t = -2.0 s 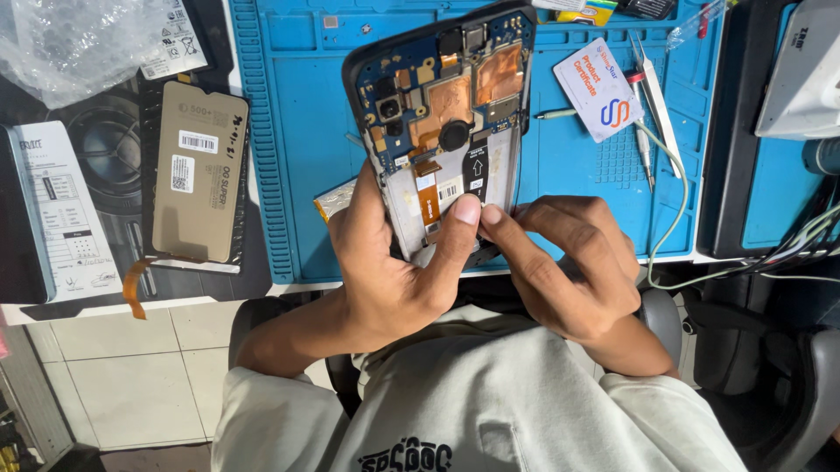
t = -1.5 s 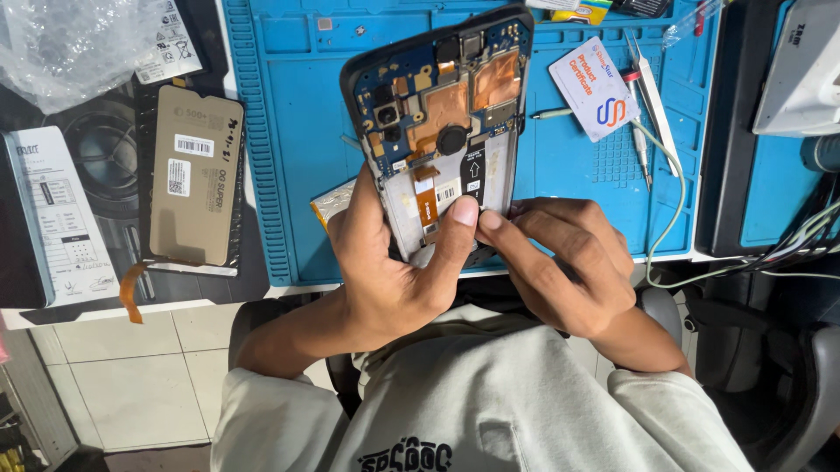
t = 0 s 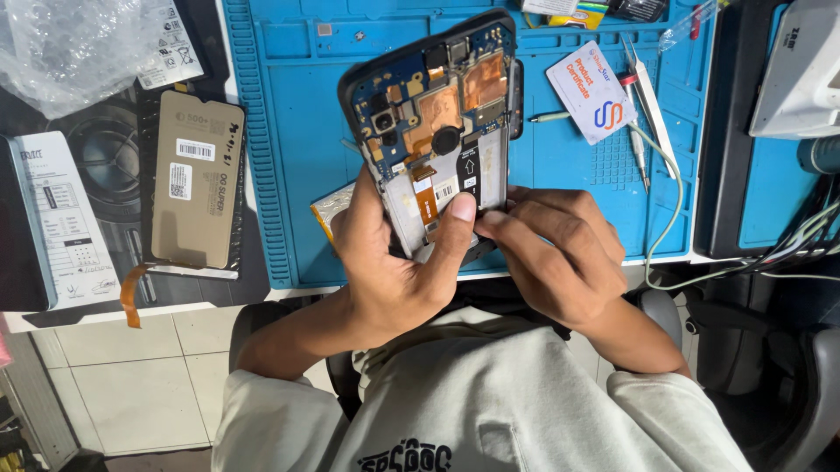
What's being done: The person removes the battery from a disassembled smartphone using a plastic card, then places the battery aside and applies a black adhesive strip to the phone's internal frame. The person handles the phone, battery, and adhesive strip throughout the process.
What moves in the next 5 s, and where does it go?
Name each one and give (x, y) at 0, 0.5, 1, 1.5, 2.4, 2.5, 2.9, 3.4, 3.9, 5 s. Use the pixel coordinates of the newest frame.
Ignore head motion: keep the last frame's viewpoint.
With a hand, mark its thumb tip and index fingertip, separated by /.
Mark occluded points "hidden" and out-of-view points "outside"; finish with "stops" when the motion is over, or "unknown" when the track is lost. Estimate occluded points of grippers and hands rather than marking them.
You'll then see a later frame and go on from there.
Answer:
left hand: (462, 201)/(430, 153) (460, 203)/(428, 159) (457, 205)/(426, 164) (464, 208)/(428, 154) (463, 213)/(423, 161) (462, 215)/(422, 163) (459, 223)/(419, 175) (460, 220)/(422, 170) stops
right hand: (484, 212)/(492, 205) (489, 221)/(486, 210) (485, 219)/(488, 208) (481, 215)/(494, 204) (486, 221)/(486, 209) (489, 224)/(484, 211) (488, 237)/(486, 221) (491, 229)/(485, 218) (489, 228)/(484, 214) (480, 220)/(485, 210)

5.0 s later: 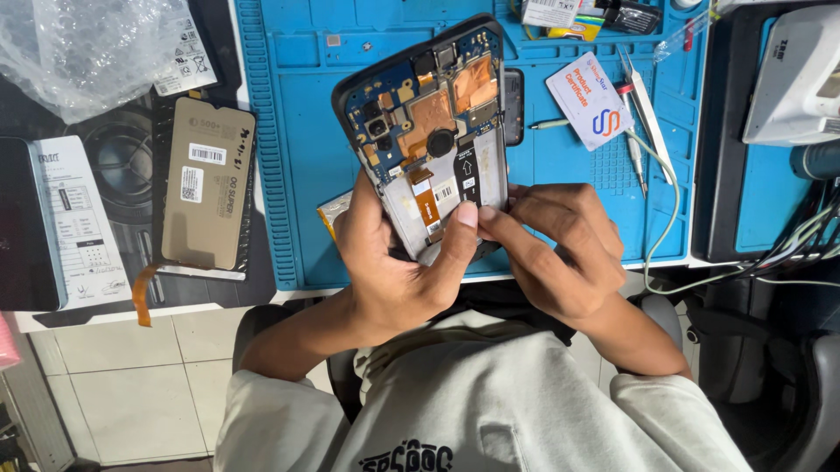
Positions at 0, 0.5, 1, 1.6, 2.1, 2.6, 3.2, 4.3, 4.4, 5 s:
opened smartphone with exposed circuit board: (433, 149) (436, 150) (442, 153) (447, 135) (435, 135) (414, 119) (423, 120) (430, 126) (420, 124) (420, 123)
left hand: (465, 212)/(428, 163) (466, 212)/(429, 162) (470, 213)/(433, 161) (481, 213)/(433, 151) (473, 208)/(427, 155) (459, 193)/(410, 143) (461, 199)/(420, 150) (461, 202)/(418, 158) stops
right hand: (483, 220)/(489, 209) (486, 216)/(492, 207) (498, 212)/(501, 209) (497, 215)/(504, 201) (504, 192)/(500, 193) (492, 208)/(495, 197) (491, 226)/(488, 200) (502, 237)/(481, 204) (502, 232)/(479, 199) (495, 219)/(495, 202)

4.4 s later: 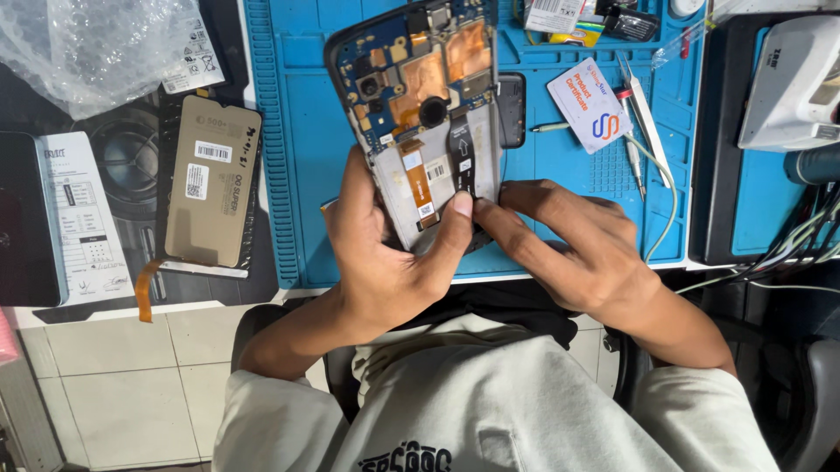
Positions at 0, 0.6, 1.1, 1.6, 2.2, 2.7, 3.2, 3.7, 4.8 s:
opened smartphone with exposed circuit board: (425, 123) (426, 123) (420, 117) (426, 121) (441, 128) (431, 130) (429, 129) (419, 130) (426, 130)
left hand: (464, 198)/(420, 153) (465, 197)/(419, 152) (466, 198)/(425, 150) (464, 198)/(427, 146) (470, 204)/(429, 165) (467, 207)/(425, 162) (466, 207)/(422, 166) stops
right hand: (504, 231)/(483, 198) (497, 218)/(498, 200) (498, 226)/(490, 198) (480, 253)/(490, 213) (472, 254)/(490, 209) stops

